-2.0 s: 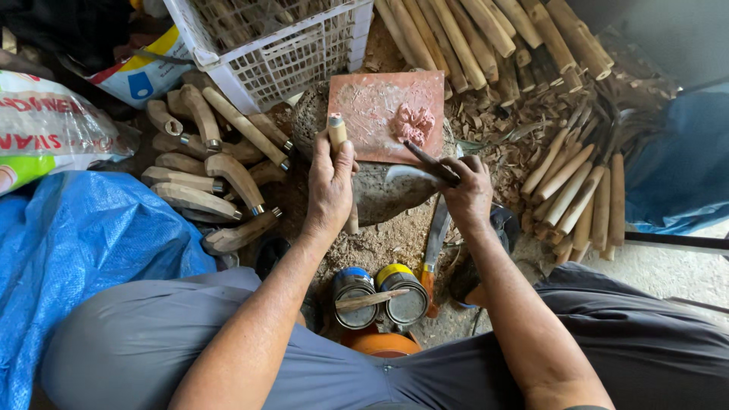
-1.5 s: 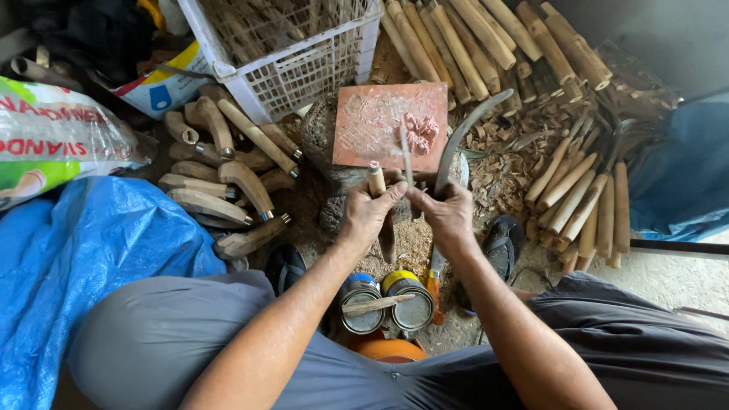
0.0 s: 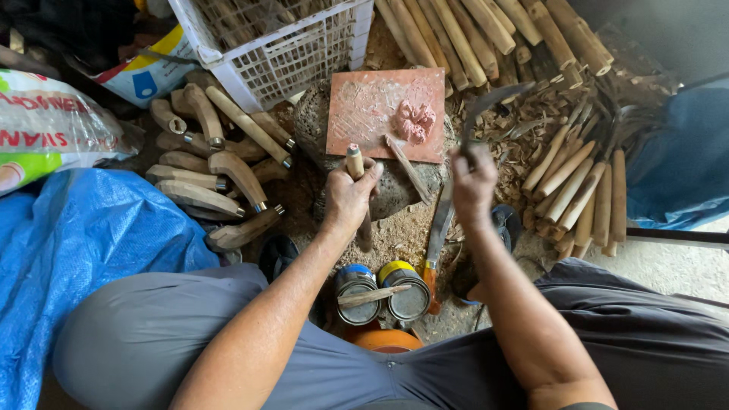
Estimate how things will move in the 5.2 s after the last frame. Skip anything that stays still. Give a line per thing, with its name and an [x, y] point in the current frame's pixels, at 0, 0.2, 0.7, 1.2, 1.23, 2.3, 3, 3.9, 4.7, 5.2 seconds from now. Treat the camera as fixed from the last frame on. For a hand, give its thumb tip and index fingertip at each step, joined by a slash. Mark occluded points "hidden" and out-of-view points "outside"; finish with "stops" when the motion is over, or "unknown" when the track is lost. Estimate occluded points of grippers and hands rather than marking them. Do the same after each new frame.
straight wooden handle with metal ferrule: [359, 188] [356, 171] [345, 149] [344, 146] [345, 147] [351, 146] [391, 157] [397, 150] [402, 150] [384, 162]
curved metal sickle blade: [472, 114] [551, 119] [523, 141] [511, 151] [511, 151] [510, 151] [546, 130] [569, 156] [570, 172] [614, 154]
left hand: [381, 164]/[377, 167] [376, 151]/[369, 155] [364, 136]/[355, 142] [362, 135]/[352, 140] [362, 135]/[352, 140] [371, 133]/[358, 140] [411, 154]/[400, 151] [418, 149]/[412, 145] [423, 149]/[418, 142] [429, 161]/[422, 156]
right hand: [454, 150]/[452, 156] [496, 127]/[486, 125] [486, 135]/[482, 130] [485, 144]/[484, 140] [485, 144]/[484, 141] [490, 143]/[488, 141] [528, 119]/[519, 118] [538, 154]/[535, 143] [532, 163]/[527, 151] [549, 147]/[543, 142]

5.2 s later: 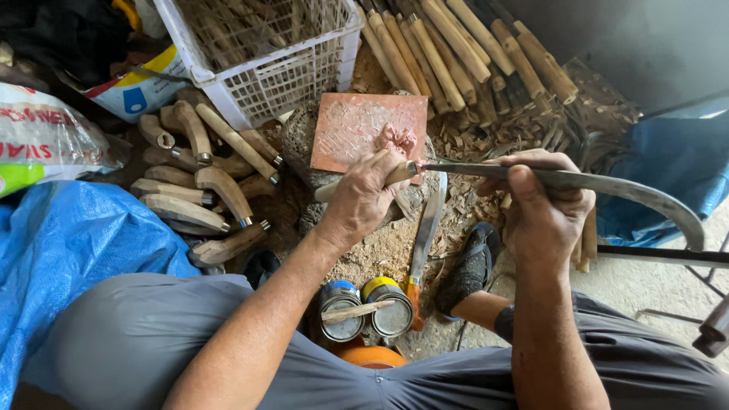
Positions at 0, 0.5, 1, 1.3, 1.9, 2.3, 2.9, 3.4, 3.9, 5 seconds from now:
straight wooden handle with metal ferrule: [370, 181] [390, 176] [390, 178] [389, 184] [389, 191] [384, 185] [381, 174] [374, 179] [369, 177] [368, 165]
curved metal sickle blade: [575, 179] [602, 183] [583, 176] [589, 185] [603, 178] [600, 184] [536, 185] [525, 185] [485, 177] [579, 179]
left hand: [413, 182]/[405, 176] [415, 182]/[410, 170] [416, 184]/[410, 173] [415, 192]/[411, 177] [413, 200]/[403, 193] [408, 191]/[398, 180] [400, 177]/[394, 167] [397, 180]/[390, 172] [383, 178]/[379, 173] [388, 165]/[377, 173]
right hand: [520, 171]/[514, 166] [555, 170]/[548, 170] [542, 166]/[533, 162] [521, 173]/[517, 171] [560, 167]/[550, 166] [558, 173]/[547, 172] [516, 171]/[510, 164] [504, 171]/[498, 166] [475, 164]/[470, 163] [542, 165]/[526, 163]

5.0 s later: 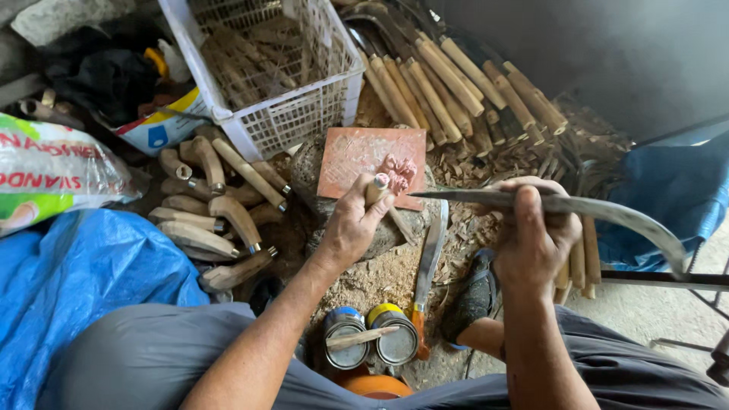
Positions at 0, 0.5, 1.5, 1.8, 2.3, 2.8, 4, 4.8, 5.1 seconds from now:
straight wooden handle with metal ferrule: [370, 194] [381, 205] [387, 208] [389, 213] [395, 219] [391, 219] [394, 219] [400, 229] [393, 228]
curved metal sickle blade: [564, 204] [556, 212] [570, 217] [562, 221] [568, 233] [554, 222] [565, 241] [555, 228] [530, 197]
left hand: [389, 194]/[379, 201] [403, 205]/[393, 203] [410, 213]/[400, 210] [410, 221]/[400, 213] [412, 228]/[401, 220] [415, 227]/[405, 217] [417, 227]/[407, 222] [418, 238]/[406, 233] [409, 236]/[404, 227]
right hand: [529, 191]/[515, 189] [529, 202]/[510, 198] [539, 207]/[526, 204] [521, 205]/[513, 207] [543, 213]/[539, 215] [529, 207]/[521, 209] [552, 229]/[548, 224] [502, 210]/[497, 219] [471, 193]/[465, 197]

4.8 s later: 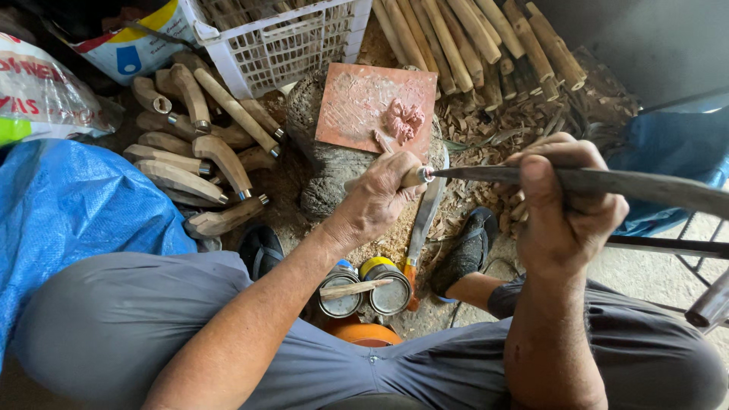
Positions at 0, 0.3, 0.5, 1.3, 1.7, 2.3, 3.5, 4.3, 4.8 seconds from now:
straight wooden handle with metal ferrule: [408, 178] [398, 177] [397, 178] [396, 181] [388, 172] [401, 179] [401, 178] [399, 178] [392, 164]
curved metal sickle blade: [592, 181] [574, 145] [566, 145] [547, 153] [527, 115] [553, 146] [580, 177] [580, 177] [531, 257]
left hand: [426, 189]/[414, 183] [414, 187]/[410, 177] [413, 187]/[407, 175] [417, 186]/[405, 180] [405, 179]/[399, 175] [417, 189]/[407, 180] [421, 189]/[418, 176] [414, 183]/[405, 178] [404, 167]/[399, 166]
right hand: [534, 159]/[525, 169] [505, 137]/[494, 142] [553, 127]/[523, 126] [540, 146]/[493, 159] [443, 123]/[442, 125] [497, 130]/[481, 147] [568, 168]/[542, 163] [578, 165]/[549, 160] [435, 223]/[436, 193]

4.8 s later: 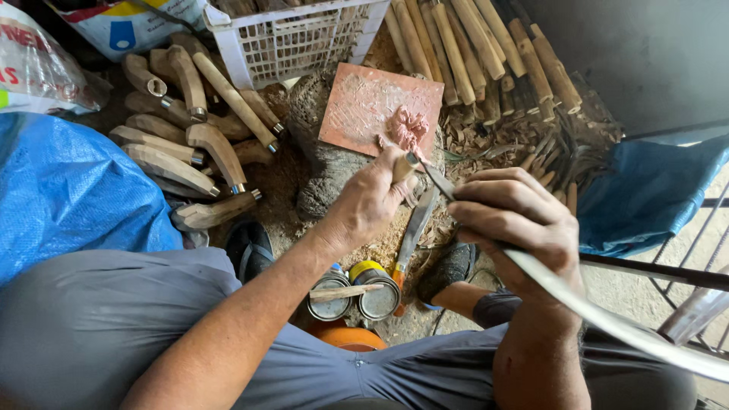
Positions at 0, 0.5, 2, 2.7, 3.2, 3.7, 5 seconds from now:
straight wooden handle with metal ferrule: [399, 171] [400, 170] [393, 155] [390, 152] [393, 155] [391, 155] [403, 192]
curved metal sickle blade: [547, 279] [589, 217] [542, 304] [593, 209] [592, 205] [593, 207] [579, 186]
left hand: [411, 175]/[405, 174] [415, 180]/[403, 173] [410, 164]/[402, 163] [410, 159]/[402, 154] [410, 164]/[402, 152] [412, 165]/[404, 152] [416, 200]/[411, 193]
right hand: [450, 237]/[454, 208] [548, 208]/[538, 181] [462, 246]/[457, 223] [561, 201]/[557, 186] [551, 193]/[545, 184] [555, 198]/[549, 187] [505, 163]/[488, 176]

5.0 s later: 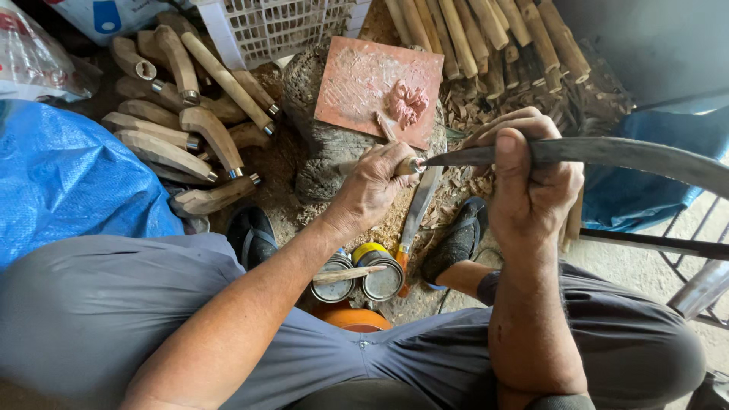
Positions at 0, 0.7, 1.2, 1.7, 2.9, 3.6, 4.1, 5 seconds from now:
straight wooden handle with metal ferrule: [402, 167] [396, 158] [390, 160] [385, 156] [401, 181] [396, 187] [394, 183] [400, 146]
curved metal sickle blade: [587, 149] [579, 126] [561, 138] [549, 124] outside outside outside outside
left hand: [416, 176]/[410, 168] [413, 171]/[403, 160] [407, 166]/[396, 161] [403, 161]/[396, 149] [414, 162]/[432, 137] [426, 163]/[434, 138] [429, 159]/[437, 137] [427, 142]/[414, 152]
right hand: [507, 128]/[489, 144] [504, 120]/[486, 120] [561, 127]/[504, 138] [522, 112]/[480, 124] outside outside outside [545, 14]/[536, 46]

